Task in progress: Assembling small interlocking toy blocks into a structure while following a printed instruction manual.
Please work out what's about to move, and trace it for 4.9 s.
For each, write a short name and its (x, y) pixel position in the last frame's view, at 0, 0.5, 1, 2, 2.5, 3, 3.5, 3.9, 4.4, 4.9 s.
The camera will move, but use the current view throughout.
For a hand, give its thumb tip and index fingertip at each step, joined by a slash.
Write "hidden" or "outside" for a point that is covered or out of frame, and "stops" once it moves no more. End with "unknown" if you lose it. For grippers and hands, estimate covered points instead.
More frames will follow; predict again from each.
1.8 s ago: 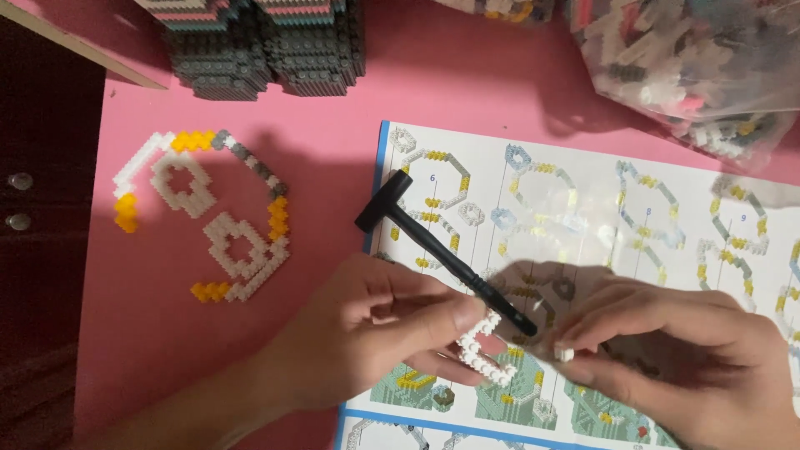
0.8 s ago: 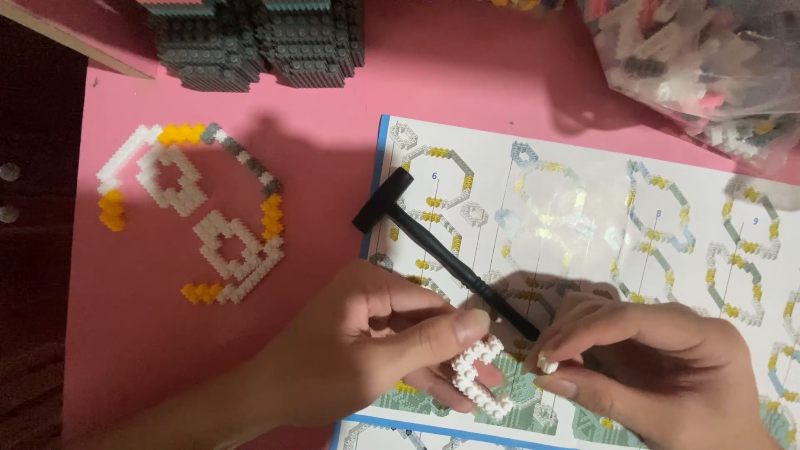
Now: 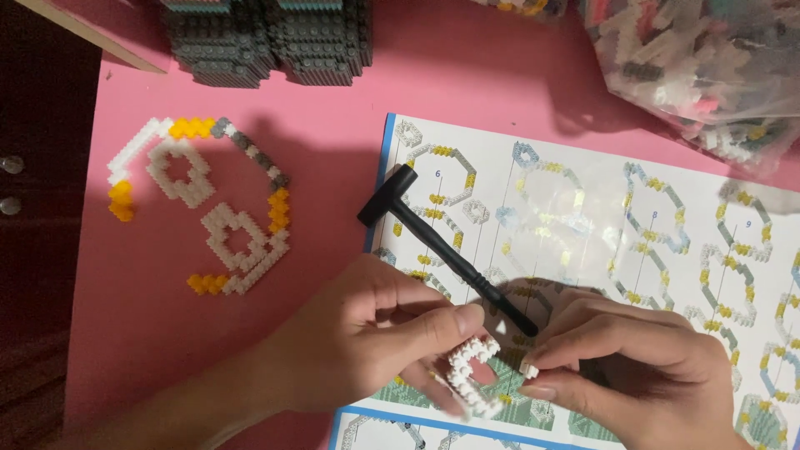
curved white block assembly: (464, 379) (451, 412) (461, 400) (502, 383) (504, 384) (514, 375) (513, 377) (511, 384) (507, 388) (502, 395)
small white block: (529, 370) (518, 375) (520, 374) (536, 374) (537, 367) (530, 360) (525, 364) (522, 369) (519, 374) (513, 382)
left hand: (481, 323)/(467, 372) (483, 374)/(402, 399) (487, 363)/(492, 376) (497, 367)/(504, 358) (499, 371)/(509, 350) (504, 374)/(511, 351) (504, 380)/(510, 355) (499, 382)/(510, 360) (496, 387)/(509, 365) (498, 397)/(510, 377)
right hand: (523, 391)/(533, 368) (514, 393)/(520, 376) (517, 389)/(519, 366) (535, 384)/(536, 367) (541, 377)/(531, 352) (532, 374)/(528, 352) (526, 377)/(524, 357) (522, 380)/(523, 366) (520, 383)/(521, 367) (519, 386)/(517, 382)

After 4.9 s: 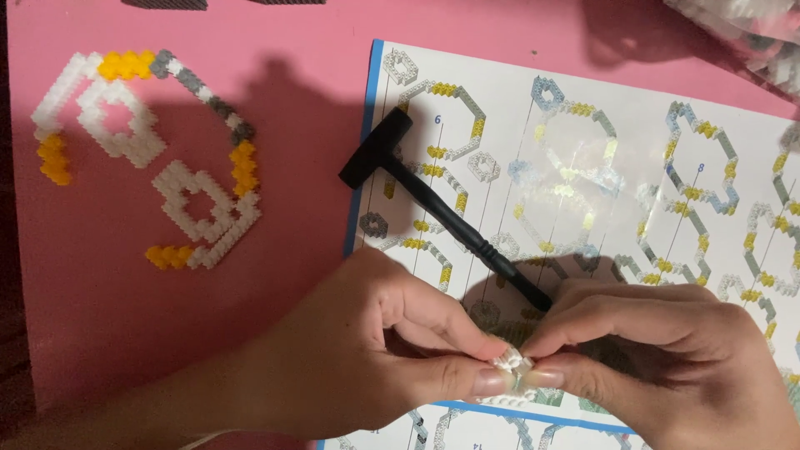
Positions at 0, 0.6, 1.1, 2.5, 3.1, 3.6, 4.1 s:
black toy hammer: (438, 209) (438, 209) (438, 209) (691, 230) (622, 281) (621, 275) (705, 174)
curved white block assembly: (509, 378) (503, 381) (504, 372) (466, 314) (465, 316) (458, 312) (460, 304)
left hand: (506, 386)/(519, 358) (498, 386)/(514, 360) (503, 390)/(510, 366) (471, 367)/(391, 310) (466, 360)/(448, 285) (464, 360)/(445, 287) (466, 349)/(447, 271)
right hand: (529, 370)/(527, 365) (522, 383)/(519, 375) (521, 377)/(524, 368) outside (769, 225)/(799, 348) (766, 212)/(798, 343) outside

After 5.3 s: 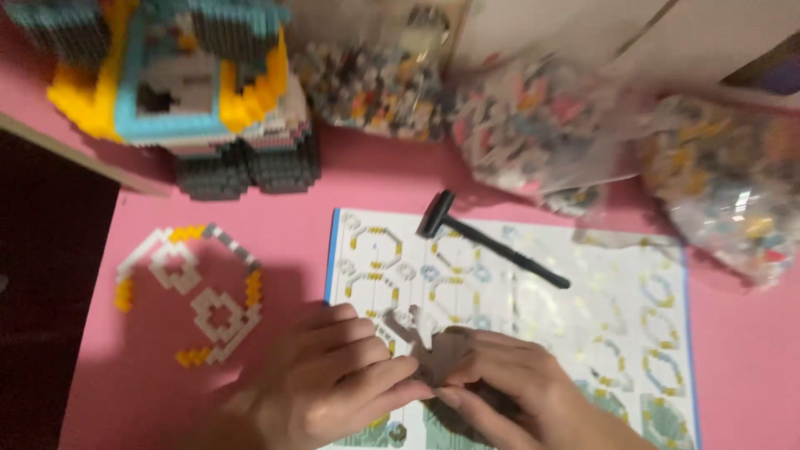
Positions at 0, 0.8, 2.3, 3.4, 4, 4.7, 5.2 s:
curved white block assembly: hidden (388, 309) (421, 389) (389, 340) (399, 345) (402, 373) (400, 369)
small white block: hidden hidden hidden (461, 350) (462, 339) (443, 361) (439, 359)
left hand: (435, 388)/(410, 364) (409, 333)/(400, 303) (418, 358)/(433, 366) (383, 302)/(397, 319) (392, 311)/(414, 338) (406, 337)/(408, 377) (405, 336)/(422, 360)
right hand: (445, 394)/(449, 392) (659, 110)/(658, 112) (695, 221)/(686, 216) (463, 369)/(469, 351) (472, 356)/(462, 337) (452, 376)/(443, 359) (449, 369)/(430, 353)

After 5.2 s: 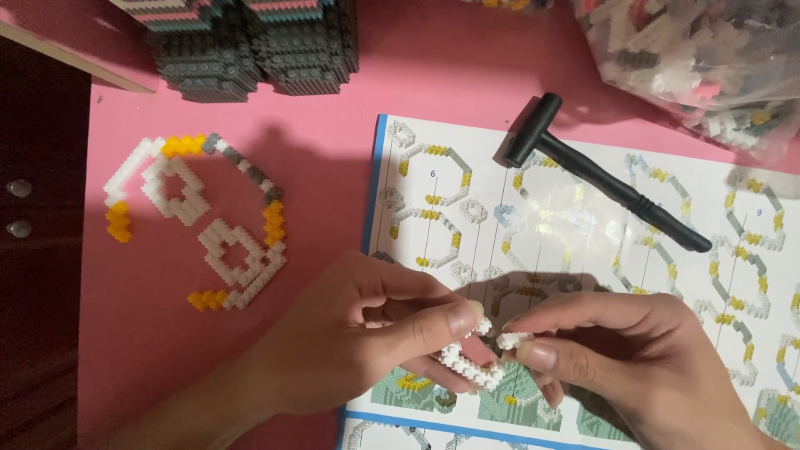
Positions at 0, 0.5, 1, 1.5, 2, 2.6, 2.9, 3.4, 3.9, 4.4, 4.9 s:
curved white block assembly: (466, 357) (468, 358) (470, 361) (476, 362) (481, 365) stops
small white block: (512, 339) (512, 334) (507, 339) (502, 341) (504, 341) (504, 340) (504, 343) (504, 340) (500, 332) (498, 326) (496, 333)
left hand: (476, 316)/(493, 344) (476, 324)/(500, 325) (476, 328)/(496, 337) (480, 330)/(502, 346) (482, 332)/(504, 345) (482, 333)/(505, 349) (482, 329)/(502, 346) (484, 333)/(502, 344) (479, 340)/(501, 342) (486, 344)/(495, 366) (486, 347)/(501, 343)
right hand: (526, 355)/(502, 330) (525, 349)/(511, 331) (526, 344)/(523, 351) (520, 348)/(508, 342) (521, 344)/(505, 344) (524, 345)/(512, 344) (528, 348)/(514, 343) (523, 348)/(511, 348) (523, 340)/(512, 346) (520, 333)/(510, 339) (519, 336)/(509, 345)

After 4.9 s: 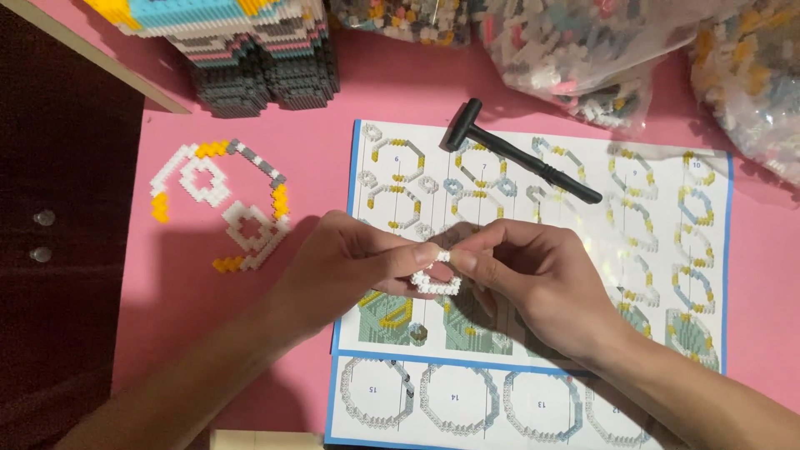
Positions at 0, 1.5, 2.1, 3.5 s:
black toy hammer: (518, 156) (529, 183) (522, 220) (530, 202)
curved white block assembly: (436, 275) (422, 236) (428, 253) (434, 248)
left hand: (432, 249)/(447, 258) (415, 210)/(424, 233) (430, 236)/(422, 226) (436, 269)/(416, 236)
right hand: (460, 255)/(456, 266) (548, 197)/(547, 208) (560, 169)/(610, 231) (563, 151)/(618, 228)

